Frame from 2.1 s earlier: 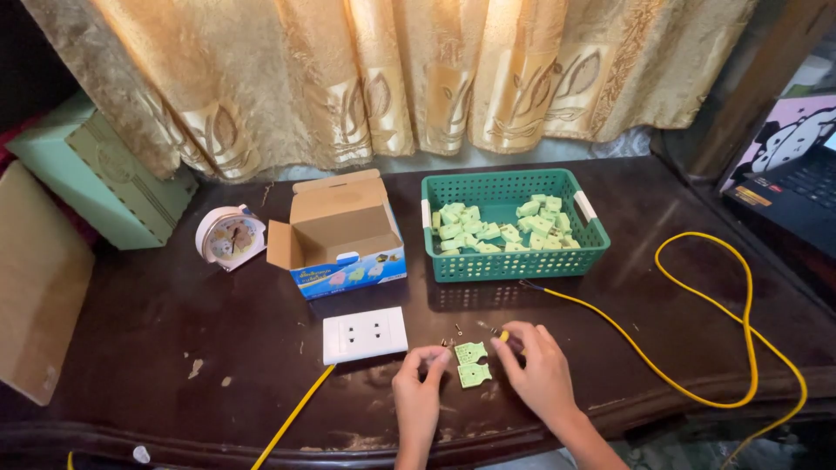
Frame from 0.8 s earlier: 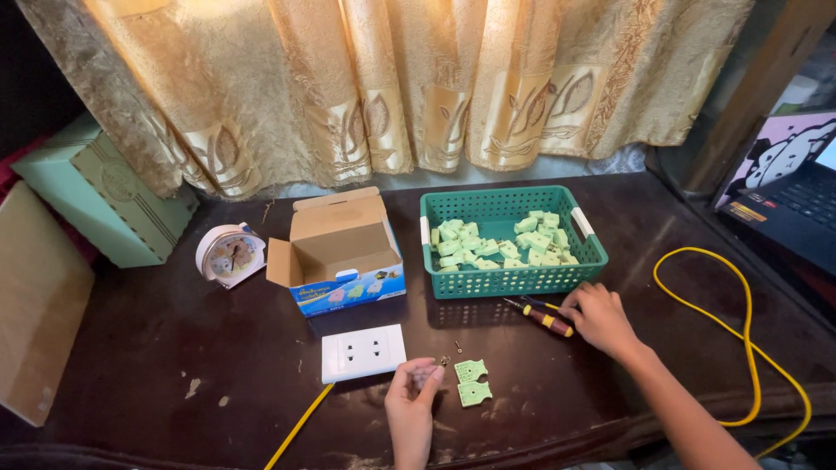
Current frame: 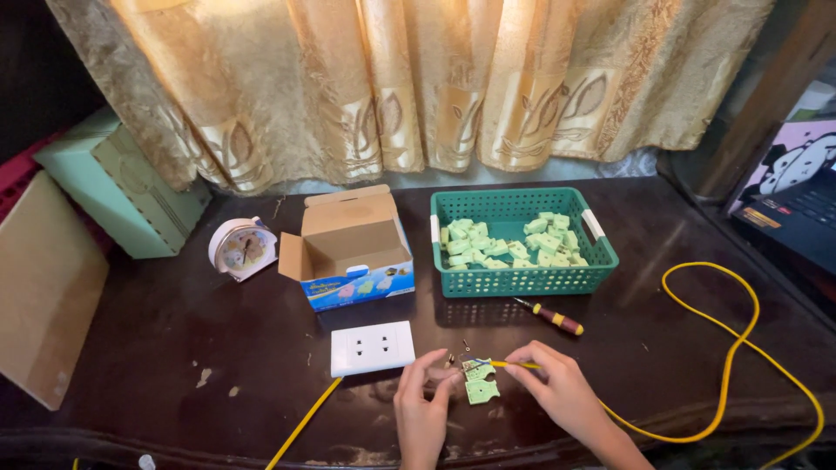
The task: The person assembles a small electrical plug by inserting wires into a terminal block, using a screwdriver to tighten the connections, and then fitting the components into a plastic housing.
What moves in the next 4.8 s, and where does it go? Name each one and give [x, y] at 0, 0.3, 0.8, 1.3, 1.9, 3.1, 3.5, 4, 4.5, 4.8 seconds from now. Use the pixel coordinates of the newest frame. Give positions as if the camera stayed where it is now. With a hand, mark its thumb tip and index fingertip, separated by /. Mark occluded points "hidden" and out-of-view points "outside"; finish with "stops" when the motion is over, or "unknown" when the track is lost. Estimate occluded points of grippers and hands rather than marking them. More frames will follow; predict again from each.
brass plug pin: [451, 359] [451, 359] [451, 359] [451, 359] hidden hidden hidden hidden [462, 385] [463, 374]
left hand: [454, 378]/[446, 353] [450, 378]/[450, 358] [448, 365]/[440, 364] [449, 365]/[443, 377] [460, 376]/[464, 364] [462, 372]/[466, 372] [456, 385]/[458, 383] [452, 377]/[447, 387] stops

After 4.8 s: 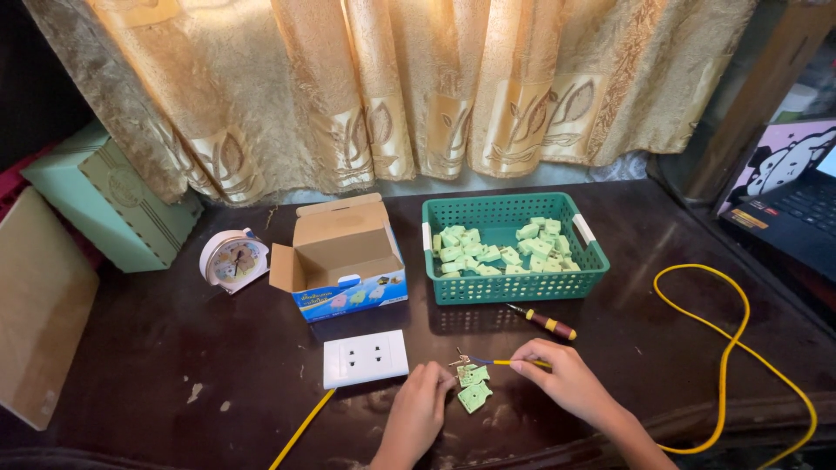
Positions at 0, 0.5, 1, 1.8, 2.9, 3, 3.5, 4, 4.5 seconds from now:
left hand: [448, 383]/[446, 389] [448, 384]/[451, 375] [446, 378]/[442, 385] [453, 379]/[454, 385] [443, 386]/[458, 381] [449, 383]/[458, 378] [470, 382]/[469, 368] [485, 413]/[477, 403] [467, 408]/[478, 396]

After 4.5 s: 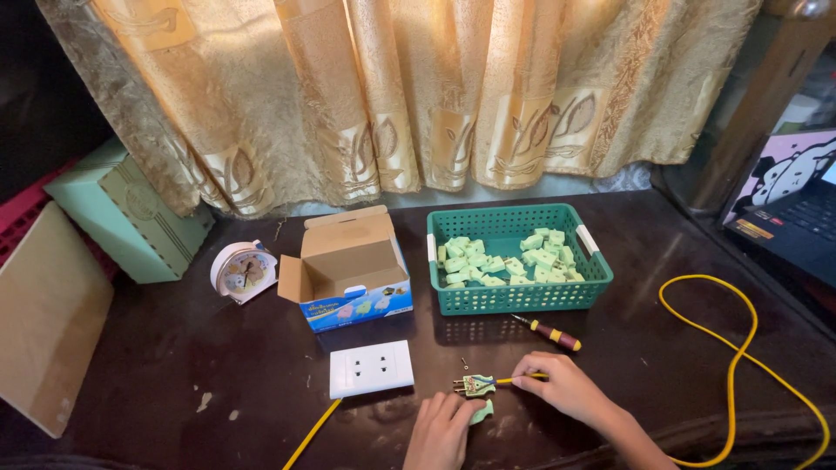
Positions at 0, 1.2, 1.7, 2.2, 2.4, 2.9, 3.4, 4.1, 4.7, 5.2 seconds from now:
light green plug housing half: [478, 385] [481, 387] [484, 386] [483, 383] [494, 370] [495, 369] [481, 371] [463, 367] [463, 357] [448, 360]
light green plug housing half: [479, 413] [482, 381] [484, 382] [484, 378] [496, 366] [497, 365] [484, 368] [460, 370] [458, 357] [444, 361]
brass plug pin: [460, 381] hidden hidden [463, 375] [478, 356] [481, 353] [468, 357] [453, 349] [456, 342] [445, 344]
brass plug pin: [460, 390] hidden hidden [463, 379] [475, 359] [478, 358] [465, 363] [446, 359] [454, 345] [439, 349]
left hand: [471, 416]/[482, 405] [488, 393]/[479, 377] [479, 388]/[477, 377] [476, 389]/[458, 355] [477, 389]/[461, 360] [471, 386]/[465, 366] [469, 378]/[469, 387] [457, 376]/[450, 354] [466, 372]/[461, 360] [452, 371]/[448, 363]
right hand: [513, 380]/[517, 386] [515, 382]/[515, 385] [504, 389]/[494, 368] [485, 387]/[485, 385] [492, 377]/[499, 375] [496, 377]/[500, 375] [481, 382]/[483, 378] [471, 375]/[462, 372] [474, 389]/[463, 355] [464, 365]/[470, 361]

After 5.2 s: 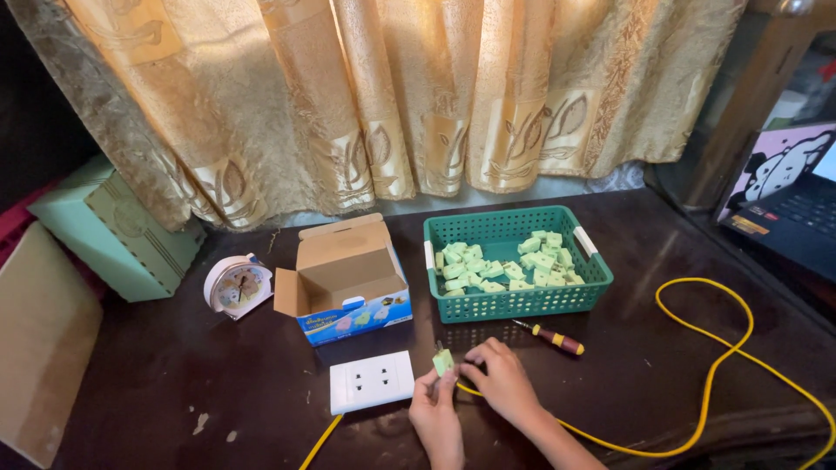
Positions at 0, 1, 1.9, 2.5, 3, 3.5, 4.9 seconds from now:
maroon and yellow screwdriver: [553, 337] [553, 337] [553, 337] [553, 337] [553, 337] [516, 351] [501, 369]
right hand: [461, 366]/[466, 362] [460, 365]/[465, 366] [451, 361]/[449, 353] [456, 361]/[455, 341] [474, 342]/[471, 333] [516, 354]/[504, 344] [475, 370]/[492, 367]

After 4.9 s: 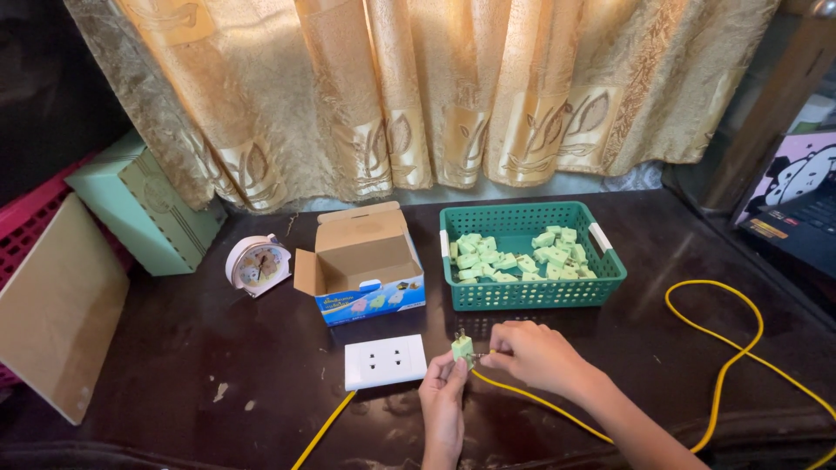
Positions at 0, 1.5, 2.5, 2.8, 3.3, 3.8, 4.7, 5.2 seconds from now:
maroon and yellow screwdriver: [512, 360] [509, 362] [509, 355] [509, 363] [512, 362] [508, 364] [506, 362] [507, 377]
right hand: [485, 361]/[501, 359] [485, 373]/[497, 357] [485, 346]/[499, 363] [477, 385]/[491, 353] [490, 344]/[497, 349] [482, 361]/[507, 367] [479, 369]/[505, 368] [469, 375]/[494, 372]

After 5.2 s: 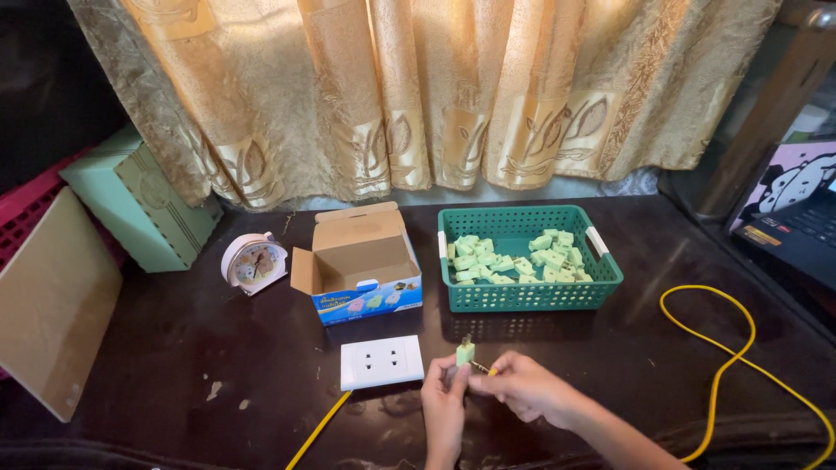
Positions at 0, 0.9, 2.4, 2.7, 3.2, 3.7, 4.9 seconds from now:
maroon and yellow screwdriver: [507, 380] [504, 396] [558, 342] stops
yellow cable: [737, 356] [739, 359] [747, 363] [740, 359] [719, 351] [699, 355] [703, 357]
light green plug housing half: [466, 355] [472, 364] [447, 373] [442, 372] [432, 339] [404, 339] [398, 343]
light green plug housing half: [461, 355] [467, 363] [444, 375] [442, 376] [432, 343] [401, 342] [396, 344]
brass plug pin: [469, 339] [481, 350] hidden [418, 373] hidden hidden hidden
brass plug pin: [465, 342] [477, 353] hidden [418, 381] hidden hidden hidden
left hand: [465, 366]/[465, 363] [466, 372]/[469, 363] [447, 378]/[435, 357] [432, 387]/[417, 363] [419, 375]/[339, 348] [417, 371]/[346, 346] [414, 375]/[350, 349]
right hand: [469, 378]/[494, 375] [487, 369]/[488, 402] [461, 389]/[447, 366] [449, 370]/[438, 360] [433, 337]/[426, 334] [392, 347]/[398, 344] [391, 353]/[394, 342]

